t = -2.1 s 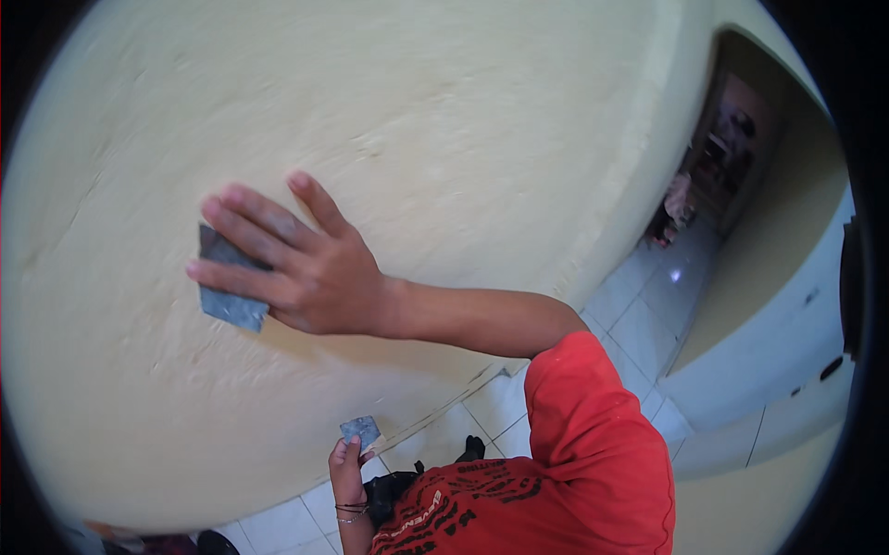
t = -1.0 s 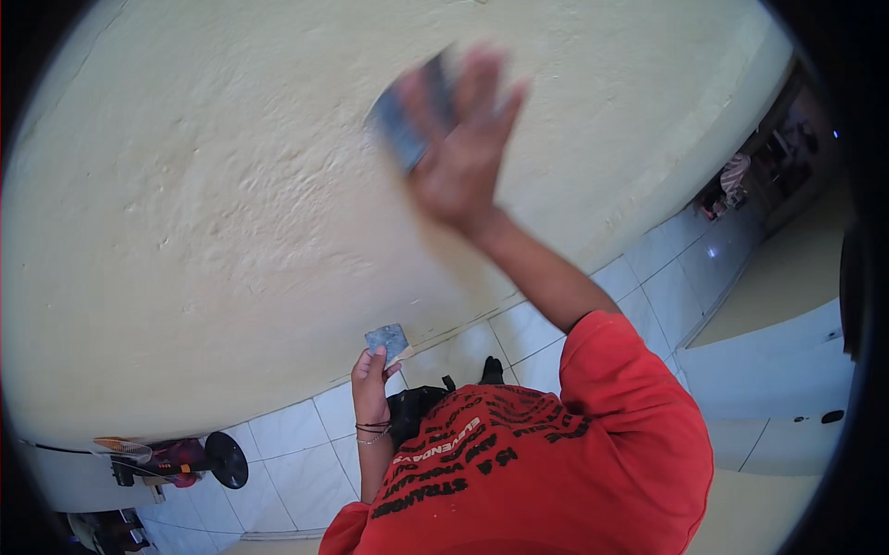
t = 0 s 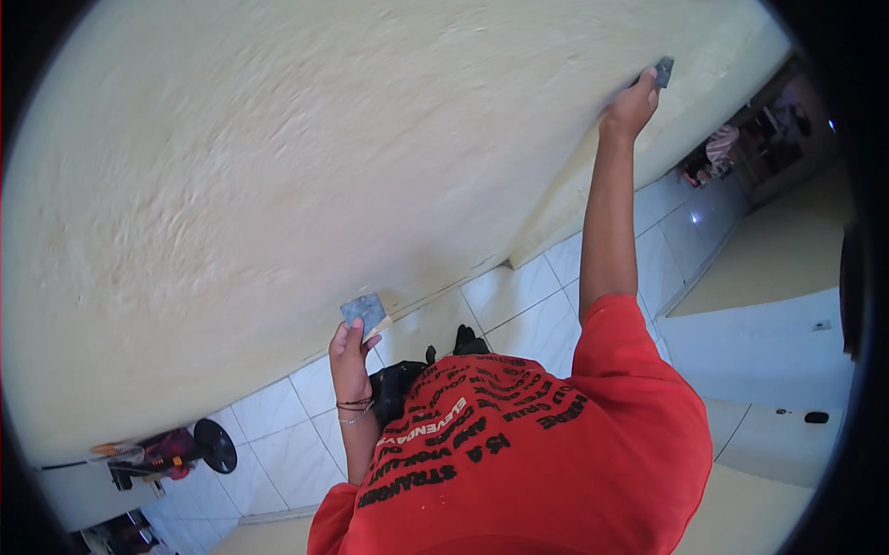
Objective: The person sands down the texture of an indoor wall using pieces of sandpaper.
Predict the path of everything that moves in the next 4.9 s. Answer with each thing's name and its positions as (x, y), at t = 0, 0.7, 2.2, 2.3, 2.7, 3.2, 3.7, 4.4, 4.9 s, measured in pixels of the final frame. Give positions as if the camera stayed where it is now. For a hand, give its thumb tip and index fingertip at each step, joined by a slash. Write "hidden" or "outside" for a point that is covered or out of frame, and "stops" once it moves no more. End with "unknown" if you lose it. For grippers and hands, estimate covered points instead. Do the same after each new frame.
blue-gray sandpaper piece with tan edge: (364, 314) (369, 312) (340, 307) (319, 316) (312, 307) (541, 182) (263, 326) (566, 162) (328, 286)
dark gray sandpaper piece: (663, 72) (413, 329) (351, 363) (344, 366) (335, 368) (386, 332) (316, 386) (368, 325) (327, 373)
left hand: (356, 320)/(363, 322) (361, 320)/(370, 317) (336, 353)/(348, 346) (326, 360)/(338, 351) (314, 360)/(326, 353) (368, 323)/(380, 318) (293, 382)/(306, 372) (344, 314)/(359, 309) (302, 365)/(319, 358)
right hand: (646, 71)/(646, 62) (409, 324)/(404, 323) (348, 313)/(362, 311) (318, 329)/(335, 327) (308, 311)/(310, 315) (539, 179)/(540, 185) (256, 337)/(269, 340) (580, 156)/(570, 162) (325, 290)/(327, 294)

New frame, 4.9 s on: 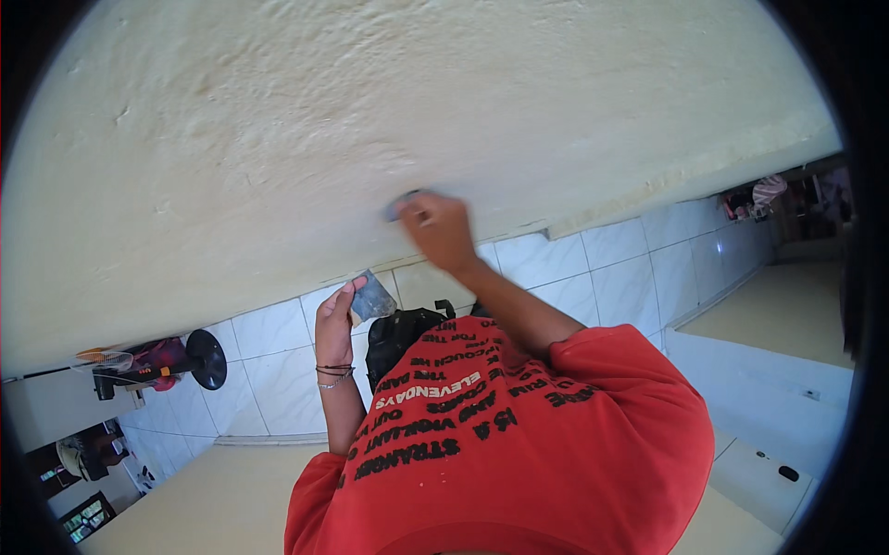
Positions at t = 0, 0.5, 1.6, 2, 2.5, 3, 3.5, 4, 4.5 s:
blue-gray sandpaper piece with tan edge: (404, 204) (467, 172) (343, 186) (672, 137) (320, 209) (551, 137) (625, 101) (276, 179) (686, 127)
dark gray sandpaper piece: (371, 297) (394, 278) (366, 288) (427, 255) (365, 297) (400, 270) (407, 281) (351, 302) (433, 265)
left hand: (347, 284)/(365, 280) (369, 264)/(385, 261) (343, 278)/(355, 268) (408, 241)/(421, 235) (344, 286)/(357, 276) (380, 257)/(393, 253) (386, 270)/(400, 264) (325, 291)/(338, 282) (413, 251)/(426, 246)
right hand: (402, 207)/(400, 212) (498, 169)/(478, 172) (374, 181)/(357, 187) (689, 137)/(677, 134) (319, 230)/(329, 226) (582, 138)/(558, 134) (623, 106)/(614, 108) (268, 184)/(273, 194) (703, 126)/(697, 125)

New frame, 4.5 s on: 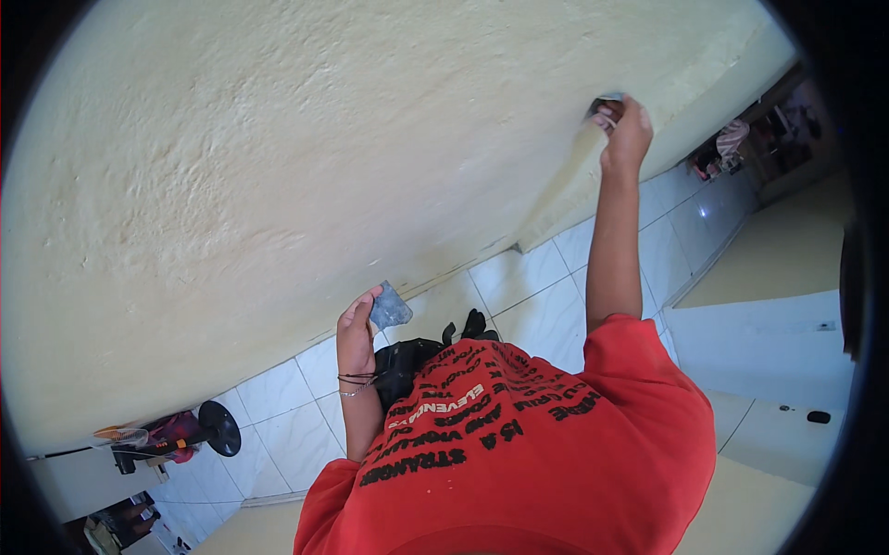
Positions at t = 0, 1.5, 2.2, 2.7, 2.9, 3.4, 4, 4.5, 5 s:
blue-gray sandpaper piece with tan edge: (606, 103) (417, 264) (295, 302) (171, 361) (271, 304) (307, 276) (169, 364) (294, 266) (170, 361)
dark gray sandpaper piece: (389, 307) (314, 314) (206, 385) (198, 395) (206, 379) (211, 372) (175, 396) (186, 387) (178, 396)
left hand: (367, 298)/(380, 290) (304, 321)/(315, 320) (202, 391)/(211, 391) (193, 402)/(201, 398) (201, 385)/(210, 379) (206, 379)/(216, 374) (171, 401)/(178, 397) (182, 392)/(189, 388) (173, 402)/(182, 397)
right hand: (623, 95)/(616, 96) (422, 262)/(417, 264) (287, 318)/(296, 311) (174, 364)/(178, 365) (276, 304)/(275, 304) (299, 289)/(305, 285) (169, 364)/(173, 364) (291, 272)/(300, 270) (169, 374)/(173, 369)

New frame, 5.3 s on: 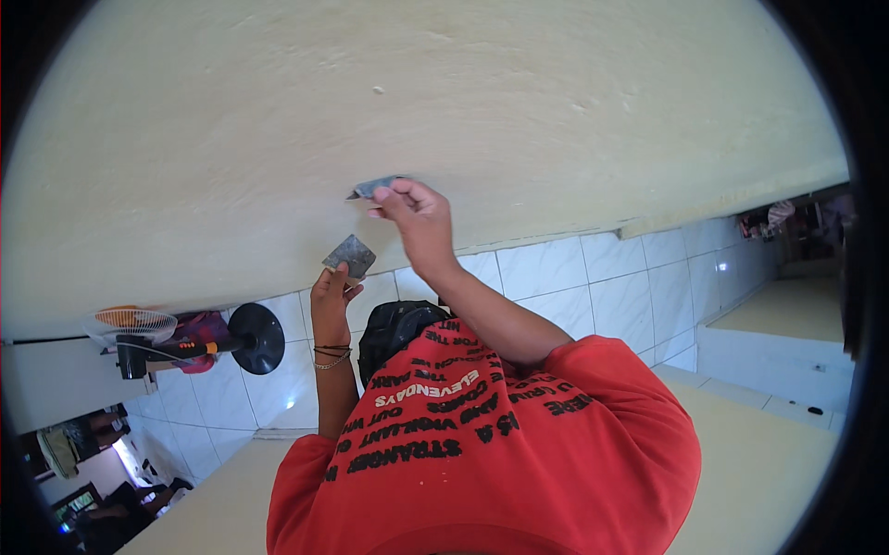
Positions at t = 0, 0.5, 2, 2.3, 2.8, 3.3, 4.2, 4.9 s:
blue-gray sandpaper piece with tan edge: (375, 187) (622, 180) (640, 175) (556, 167) (369, 192) (613, 172) (385, 179) (573, 146)
dark gray sandpaper piece: (350, 258) (364, 254) (371, 249) (371, 253) (357, 253) (370, 246) (365, 246) (383, 251)
left hand: (341, 264)/(351, 265) (354, 259)/(365, 260) (360, 254)/(371, 254) (362, 258)/(373, 257) (345, 259)/(356, 256) (359, 251)/(370, 253) (352, 250)/(362, 248) (374, 257)/(384, 256)
right hand: (382, 188)/(379, 187) (625, 183)/(624, 185) (639, 177)/(636, 177) (543, 179)/(543, 180) (382, 194)/(368, 198) (632, 174)/(624, 170) (407, 180)/(396, 184) (566, 154)/(560, 156)

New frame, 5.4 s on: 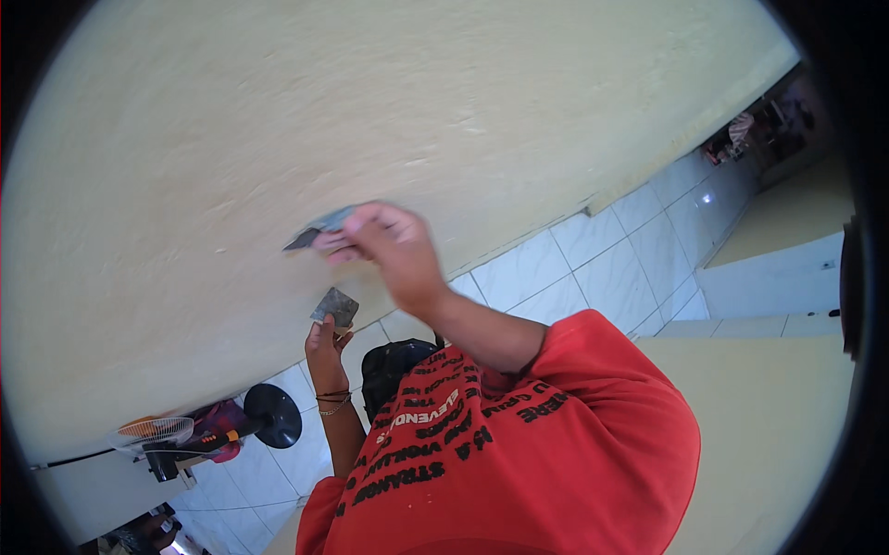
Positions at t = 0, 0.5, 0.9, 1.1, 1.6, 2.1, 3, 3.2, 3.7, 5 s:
blue-gray sandpaper piece with tan edge: (321, 228) (629, 108) (472, 151) (374, 162) (646, 93) (406, 169) (557, 248) (489, 261) (353, 349) (282, 356)
dark gray sandpaper piece: (335, 309) (383, 283) (371, 293) (365, 289) (378, 285) (377, 286) (391, 423) (374, 320) (370, 344) (471, 215)
left hand: (325, 317)/(334, 312) (374, 290)/(382, 288) (363, 302)/(371, 298) (354, 297)/(362, 294) (368, 293)/(375, 289) (370, 294)/(378, 291) (383, 419)/(389, 420) (366, 336)/(374, 324) (338, 354)/(351, 354) (280, 356)/(287, 352)
right hand: (358, 220)/(346, 228) (648, 103)/(637, 101) (457, 163)/(452, 170) (394, 167)/(375, 173) (667, 90)/(659, 88) (389, 182)/(385, 191) (579, 245)/(573, 244) (518, 254)/(516, 257) (384, 336)/(382, 335) (459, 217)/(476, 221)

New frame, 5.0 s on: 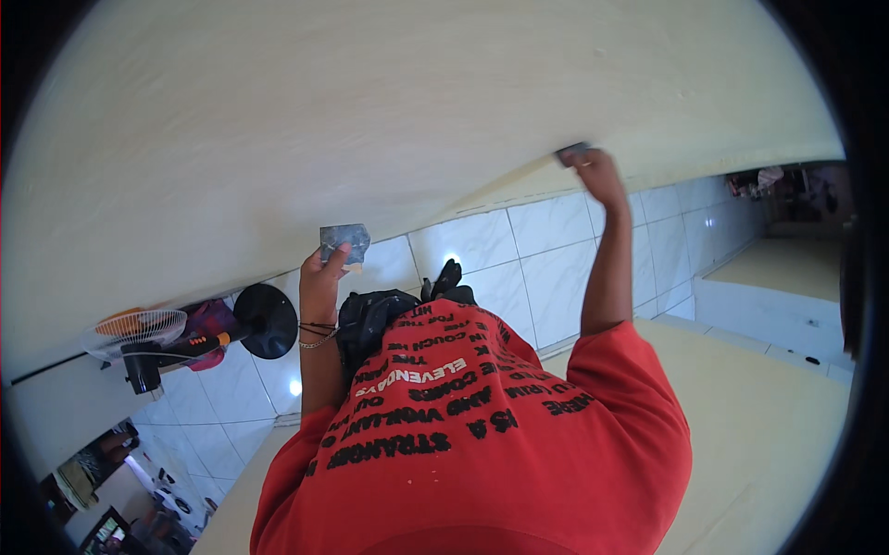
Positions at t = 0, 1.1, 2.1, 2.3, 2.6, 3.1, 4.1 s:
blue-gray sandpaper piece with tan edge: (344, 244) (333, 247) (310, 263) (349, 249) (335, 254) (270, 288) (290, 278)
dark gray sandpaper piece: (574, 154) (582, 151) (379, 173) (594, 141) (620, 125) (216, 235) (396, 154)
left hand: (344, 244)/(349, 242) (328, 250)/(334, 246) (305, 267)/(310, 260) (346, 251)/(350, 244) (333, 255)/(337, 249) (269, 291)/(276, 286) (289, 281)/(293, 273)
right hand: (565, 152)/(573, 161) (596, 148)/(577, 145) (381, 177)/(375, 181) (599, 140)/(589, 136) (613, 124)/(610, 122) (216, 246)/(223, 244) (380, 156)/(389, 158)

